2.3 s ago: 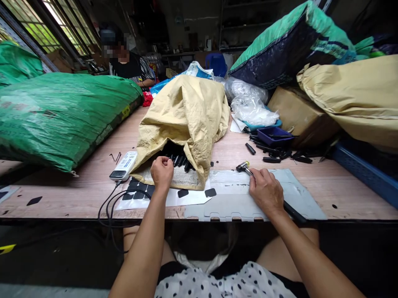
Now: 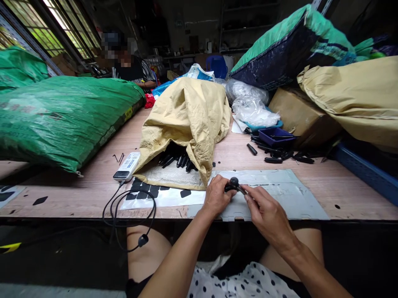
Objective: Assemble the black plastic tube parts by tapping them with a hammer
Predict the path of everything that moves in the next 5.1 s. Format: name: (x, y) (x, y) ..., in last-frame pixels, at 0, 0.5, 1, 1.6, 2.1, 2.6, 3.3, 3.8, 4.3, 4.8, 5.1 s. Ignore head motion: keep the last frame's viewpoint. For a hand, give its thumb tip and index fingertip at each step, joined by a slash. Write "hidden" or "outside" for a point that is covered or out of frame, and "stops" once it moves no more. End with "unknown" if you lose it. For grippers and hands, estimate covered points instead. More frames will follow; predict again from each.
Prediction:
small hammer with black handle: (241, 190) (250, 172) (250, 172) (250, 173) (249, 172) (250, 172) (250, 172) (249, 172) (250, 172) (256, 178) (250, 187)
black plastic tube part: (229, 188) (235, 188) (236, 187) (238, 187) (228, 244) hidden hidden hidden hidden hidden hidden
black plastic tube part: hidden hidden hidden hidden hidden hidden (167, 155) (192, 174) (231, 189) stops
left hand: (233, 192)/(232, 188) (235, 192)/(234, 187) (234, 188)/(233, 188) (233, 185)/(232, 194) (228, 251)/(229, 246) unknown
right hand: (248, 196)/(240, 185) (256, 178)/(252, 171) (255, 178)/(253, 172) (255, 178)/(254, 172) (255, 178)/(254, 173) (255, 178)/(254, 173) (255, 178)/(253, 173) (255, 178)/(254, 174) (255, 178)/(254, 174) (260, 184)/(256, 176) (255, 195)/(249, 184)

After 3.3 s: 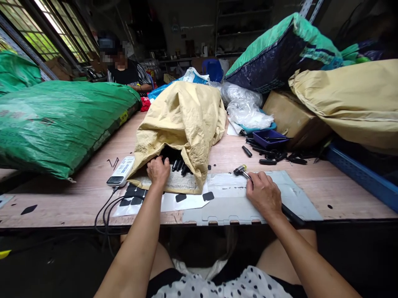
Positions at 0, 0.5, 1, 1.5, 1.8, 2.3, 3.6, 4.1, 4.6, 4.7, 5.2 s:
small hammer with black handle: (246, 175) (245, 174) (246, 174) (251, 181) (245, 190) (233, 195) (246, 173) stops
black plastic tube part: (163, 158) (187, 178) (227, 192) (227, 191) (226, 191) (222, 191) (230, 190) (232, 254) hidden hidden hidden
left hand: (167, 159)/(163, 157) (189, 179)/(189, 173) (230, 195)/(229, 187) (228, 194)/(228, 189) (228, 194)/(228, 190) (227, 195)/(227, 191) (229, 190)/(228, 192) (232, 261)/(234, 255) (224, 256)/(228, 255) (230, 265)/(227, 265) (169, 167)/(166, 167)
right hand: (251, 180)/(249, 176) (251, 180)/(249, 176) (251, 180)/(250, 176) (255, 186)/(251, 178) (250, 198)/(244, 186) (242, 202)/(233, 191) (251, 179)/(249, 174) stops

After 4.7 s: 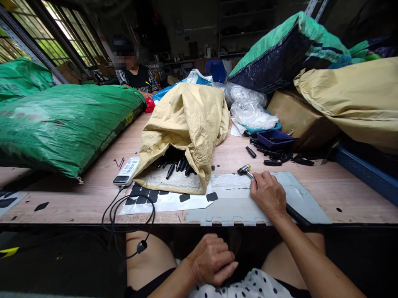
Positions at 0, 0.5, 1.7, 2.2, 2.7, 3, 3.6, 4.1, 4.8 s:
small hammer with black handle: (249, 174) (250, 174) (254, 178) (245, 197) (246, 183) (249, 172) stops
black plastic tube part: (170, 171) (170, 167) (228, 193) (227, 193) (228, 192) (228, 192) (245, 263) hidden hidden
left hand: (234, 267)/(231, 267) (173, 167)/(170, 167) (231, 196)/(231, 191) (231, 196)/(232, 190) (231, 197)/(231, 191) (231, 195)/(231, 191) (244, 270)/(243, 258) (232, 263)/(238, 256) (177, 167)/(176, 169)
right hand: (255, 180)/(254, 176) (254, 180)/(254, 176) (260, 184)/(254, 176) (252, 205)/(243, 191) (252, 190)/(245, 179) (254, 177)/(251, 170) stops

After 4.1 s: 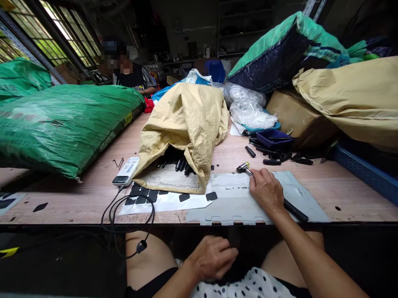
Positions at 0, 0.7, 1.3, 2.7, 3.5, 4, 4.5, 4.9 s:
small hammer with black handle: (248, 171) (249, 172) (248, 172) (248, 180) (248, 173) stops
black plastic tube part: hidden (176, 166) (232, 193) (232, 193) (252, 271) hidden hidden hidden
left hand: (232, 263)/(238, 255) (177, 167)/(176, 169) (229, 195)/(230, 191) (230, 197)/(230, 191) (243, 267)/(245, 257) unknown
right hand: (254, 177)/(252, 171) (253, 177)/(252, 172) (253, 177)/(252, 171) (254, 185)/(249, 177) (252, 177)/(250, 171) stops

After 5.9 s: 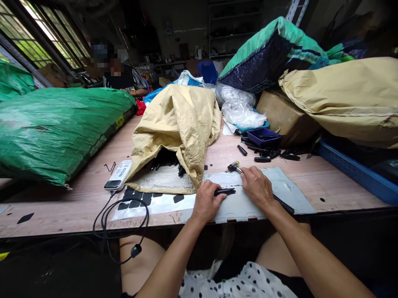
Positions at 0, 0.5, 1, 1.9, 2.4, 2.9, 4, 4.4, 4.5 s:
small hammer with black handle: (239, 171) (236, 189) (227, 194) (238, 170) stops
black plastic tube part: (224, 191) (221, 191) (216, 192) (221, 191) (236, 258) hidden hidden hidden hidden
black plastic tube part: hidden hidden hidden hidden hidden hidden (175, 184) (218, 196) (219, 197)
left hand: (223, 194)/(221, 190) (220, 195)/(219, 192) (220, 195)/(218, 193) (222, 194)/(220, 193) (232, 262)/(231, 255) (209, 244)/(210, 236) (177, 187)/(175, 182) (214, 199)/(217, 195) (217, 201)/(218, 194)
right hand: (244, 174)/(241, 169) (242, 195)/(234, 186) (234, 199)/(225, 190) (243, 174)/(241, 169) stops

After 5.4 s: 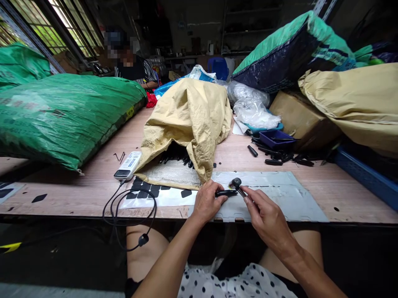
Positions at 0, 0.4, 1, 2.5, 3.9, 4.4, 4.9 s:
small hammer with black handle: (242, 192) (239, 192) (250, 174) (257, 170) (277, 180) stops
yellow woven sack of tube parts: (187, 128) (187, 128) (187, 128) (187, 128) (187, 119) (188, 113) (188, 112)
left hand: (224, 196)/(223, 192) (224, 197)/(223, 192) (224, 196)/(223, 192) (210, 256)/(212, 251) (168, 149)/(164, 147) (168, 140)/(162, 136) (169, 136)/(167, 133)
right hand: (247, 199)/(239, 188) (245, 200)/(236, 189) (253, 178)/(250, 171) (260, 174)/(258, 168) unknown

